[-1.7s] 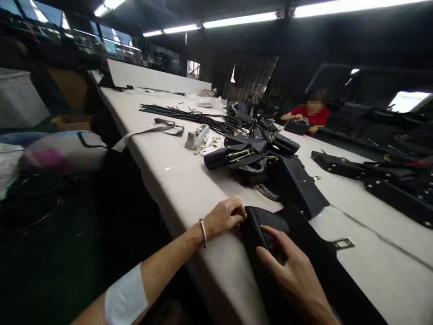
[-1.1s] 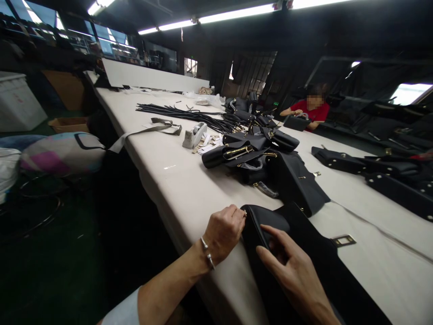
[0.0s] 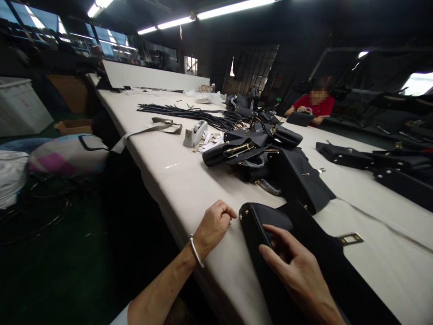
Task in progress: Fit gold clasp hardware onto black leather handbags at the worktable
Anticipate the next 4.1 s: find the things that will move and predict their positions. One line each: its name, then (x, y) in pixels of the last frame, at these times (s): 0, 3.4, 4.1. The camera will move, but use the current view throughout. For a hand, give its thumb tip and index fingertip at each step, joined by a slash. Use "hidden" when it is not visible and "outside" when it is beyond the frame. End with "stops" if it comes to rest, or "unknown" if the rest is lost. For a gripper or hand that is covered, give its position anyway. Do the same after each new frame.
black handbag with gold studs: (298, 264) (314, 184) (314, 184)
left hand: (226, 215)/(236, 219) (236, 156)/(237, 158) (213, 229)/(216, 239)

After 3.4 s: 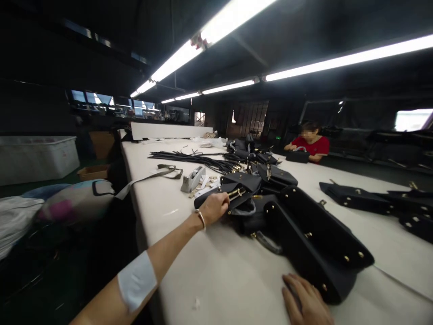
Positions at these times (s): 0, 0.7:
left hand: (227, 204)/(229, 205) (199, 305)/(201, 322)

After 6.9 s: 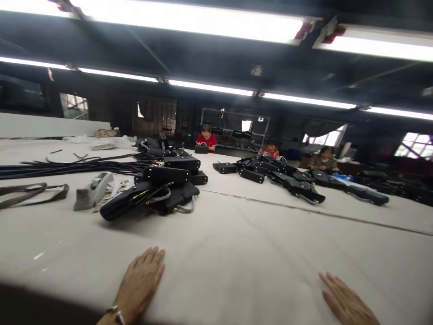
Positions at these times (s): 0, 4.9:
right hand: (329, 293)/(321, 277) (292, 193)/(295, 194)

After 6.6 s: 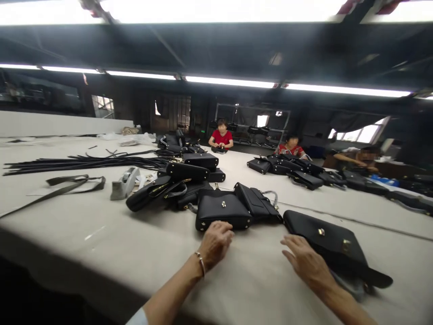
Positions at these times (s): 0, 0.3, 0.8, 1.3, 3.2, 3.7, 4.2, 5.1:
black handbag with open flap: (223, 209) (223, 208) (234, 251) (236, 266) (223, 256) (225, 257) (222, 257) (221, 257)
left hand: (230, 242)/(236, 236) (211, 225)/(212, 219) (206, 267)/(214, 266) (231, 244)/(228, 232) (240, 238)/(230, 246) (237, 237)/(228, 245) (233, 241)/(228, 244) (225, 243)/(226, 251)
right hand: (284, 252)/(278, 248) (260, 279)/(253, 268) (276, 232)/(264, 233) (251, 223)/(249, 230) unknown

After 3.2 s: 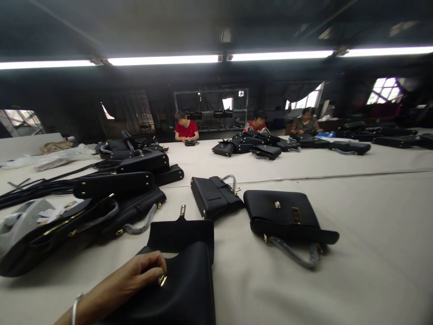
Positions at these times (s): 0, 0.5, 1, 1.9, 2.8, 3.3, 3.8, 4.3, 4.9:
black handbag with open flap: (177, 280) (181, 280) (179, 280) (179, 279) (188, 286) (189, 287) (183, 285) (183, 284) (185, 288)
left hand: (170, 268)/(162, 282) (169, 267)/(161, 281) (164, 273)/(160, 279) (158, 278)/(162, 288) (159, 277)/(165, 277) (166, 284)/(157, 289) (166, 274)/(151, 287) (162, 263)/(149, 276) (159, 249)/(151, 257)

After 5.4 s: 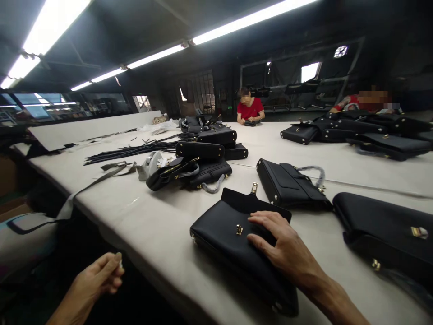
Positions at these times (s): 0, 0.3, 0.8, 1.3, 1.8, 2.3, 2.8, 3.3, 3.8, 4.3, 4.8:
black handbag with open flap: (244, 244) (240, 239) (239, 234) (241, 237) (244, 231) (246, 225) (248, 227) (249, 228) (243, 223) (244, 227) (243, 234)
left hand: (129, 254)/(121, 265) (112, 297)/(113, 292) (140, 273)/(138, 279) (193, 242)/(191, 241) (189, 235)/(188, 241) (204, 231)/(201, 230) (202, 227)/(205, 227) (176, 231)/(176, 239) (124, 266)/(127, 268) (129, 277)/(127, 284) (134, 276)/(136, 270)
right hand: (252, 234)/(248, 222) (218, 260)/(217, 233) (214, 255)/(217, 243) (212, 250)/(218, 244) (215, 235)/(221, 231) (217, 228)/(223, 224) (216, 227)/(223, 223) (216, 226)/(223, 223) (214, 228)/(225, 223) (213, 230)/(225, 223) (259, 222)/(262, 215)

